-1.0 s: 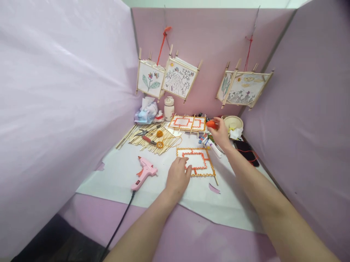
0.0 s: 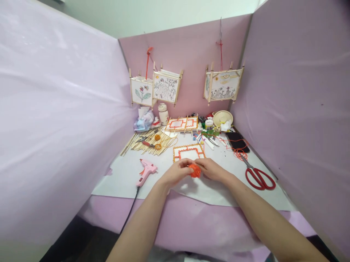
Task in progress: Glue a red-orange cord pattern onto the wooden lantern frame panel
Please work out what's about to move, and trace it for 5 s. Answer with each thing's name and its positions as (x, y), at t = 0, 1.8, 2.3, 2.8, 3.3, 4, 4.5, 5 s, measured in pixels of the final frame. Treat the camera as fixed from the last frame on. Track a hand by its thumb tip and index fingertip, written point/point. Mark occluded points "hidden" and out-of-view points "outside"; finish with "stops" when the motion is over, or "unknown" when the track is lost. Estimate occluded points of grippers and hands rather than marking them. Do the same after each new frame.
red-orange cord ball: (194, 171) (170, 149) (169, 159) (169, 203) (183, 187) (175, 151) (145, 143) (69, 147)
red-handled scissors: (255, 174) (255, 174) (255, 174) (255, 174) (255, 174) (255, 174) (248, 178) (248, 169)
left hand: (193, 171)/(193, 166) (170, 150)/(169, 145) (165, 157)/(170, 154) (163, 199)/(172, 200) (179, 183)/(187, 180) (172, 152)/(173, 150) (144, 147)/(146, 142) (60, 153)/(66, 148)
right hand: (195, 164)/(195, 171) (198, 162)/(199, 168) (204, 181)/(196, 172) (199, 176)/(201, 176) (202, 145)/(204, 143) (200, 165)/(198, 159) (249, 179)/(247, 174) (234, 165)/(235, 156)

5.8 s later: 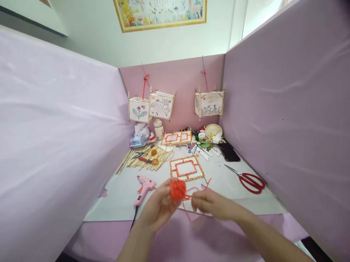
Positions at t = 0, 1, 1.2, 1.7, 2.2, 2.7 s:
red-orange cord ball: (177, 190) (196, 232) (185, 195) (177, 197) (183, 216) (191, 218)
left hand: (179, 190)/(180, 188) (193, 229)/(192, 216) (184, 196)/(182, 193) (176, 196)/(177, 194) (184, 214)/(184, 206) (188, 216)/(187, 208)
right hand: (191, 204)/(197, 215) (200, 187)/(204, 196) (194, 218)/(198, 227) (191, 210)/(194, 219) (191, 202)/(194, 211) (193, 203)/(194, 211)

